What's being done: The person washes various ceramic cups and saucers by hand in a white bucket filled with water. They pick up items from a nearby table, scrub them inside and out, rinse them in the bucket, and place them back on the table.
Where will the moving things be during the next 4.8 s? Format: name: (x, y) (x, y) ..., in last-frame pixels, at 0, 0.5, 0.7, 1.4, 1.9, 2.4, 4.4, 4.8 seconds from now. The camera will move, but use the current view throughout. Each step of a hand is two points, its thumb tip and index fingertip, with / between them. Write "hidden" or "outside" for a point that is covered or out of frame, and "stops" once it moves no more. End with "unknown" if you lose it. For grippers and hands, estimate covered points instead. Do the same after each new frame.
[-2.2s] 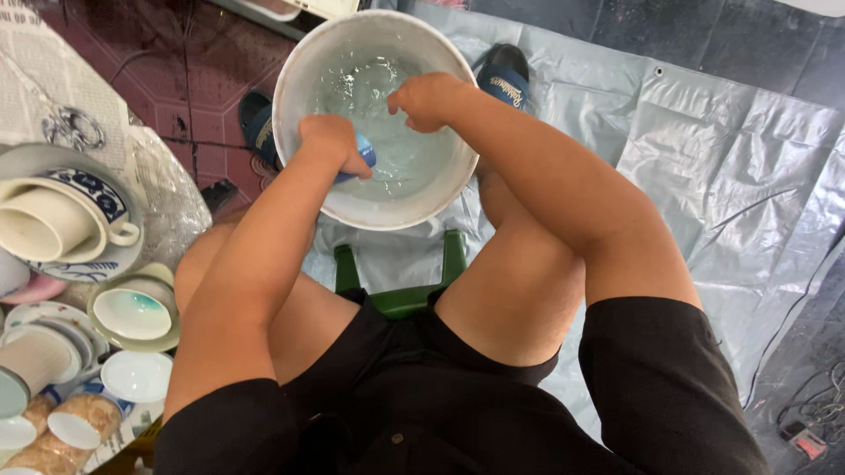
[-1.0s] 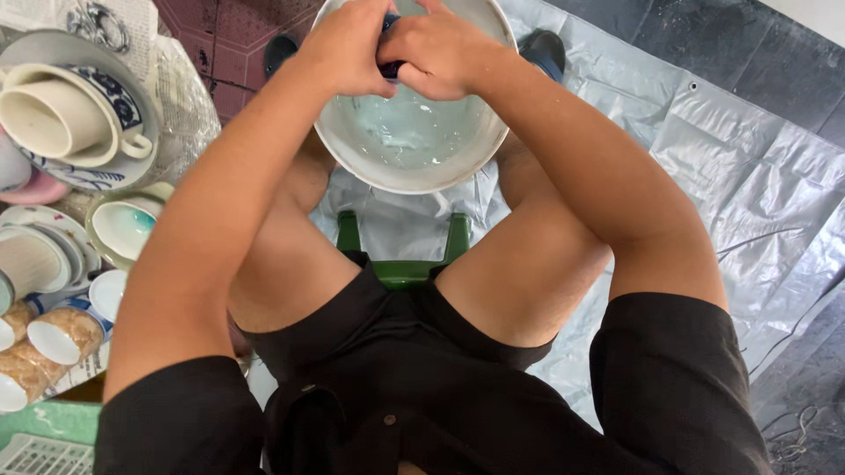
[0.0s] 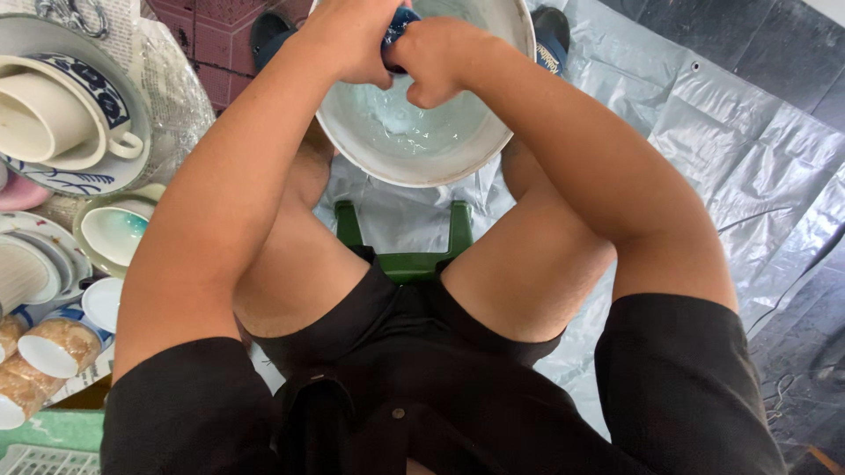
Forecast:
blue cup: (399, 37) (406, 49) (401, 48) (399, 67) (404, 81) (425, 72) (406, 63) (403, 82)
left hand: (384, 84)/(395, 19) (383, 89)/(399, 20) (384, 86)/(388, 23) (376, 92)/(379, 22) (376, 107)/(378, 47) (388, 111)/(375, 63) (376, 92)/(379, 21) (378, 106)/(343, 58)
right hand: (428, 88)/(404, 74) (423, 93)/(397, 82) (428, 74)/(400, 67) (456, 50)/(434, 40) (458, 50)/(441, 38) (448, 51)/(433, 38) (457, 47)/(441, 48) (451, 64)/(456, 50)

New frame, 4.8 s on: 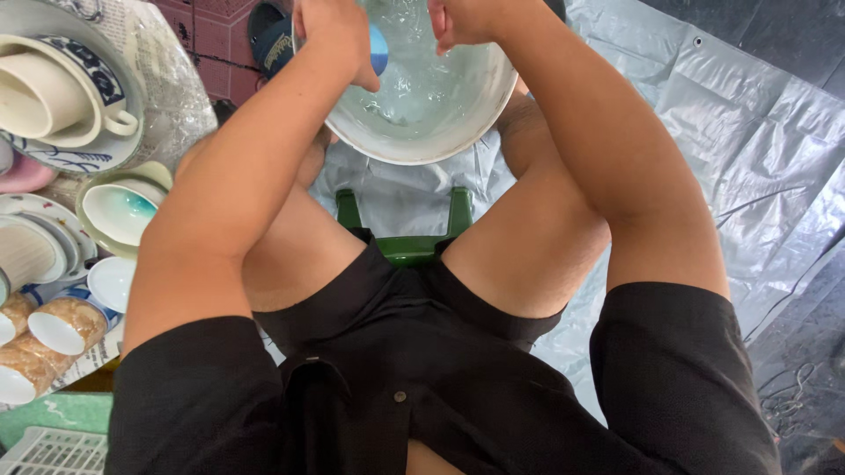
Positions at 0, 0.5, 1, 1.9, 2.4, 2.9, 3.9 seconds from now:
blue cup: (376, 50) (394, 73) (401, 71) (297, 70) (14, 68) outside outside
left hand: (368, 93)/(333, 46) (379, 96)/(361, 50) (383, 83)/(368, 36) (363, 65)/outside unknown
right hand: (439, 50)/(444, 36) (423, 22)/outside (418, 60)/(407, 16) (367, 31)/(354, 17) (273, 103)/(247, 83) (207, 229)/(168, 202) (184, 281)/(139, 260)

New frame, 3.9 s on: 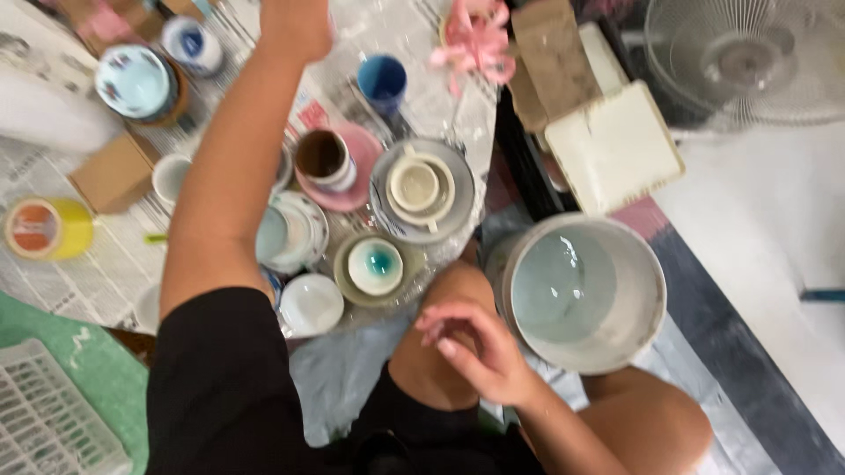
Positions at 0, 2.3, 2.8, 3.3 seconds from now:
translucent pink cup: hidden (559, 241) (598, 237) (609, 236)
right hand: (444, 343)/(431, 310) (560, 259)/(570, 235) (586, 255)/(608, 223) unknown

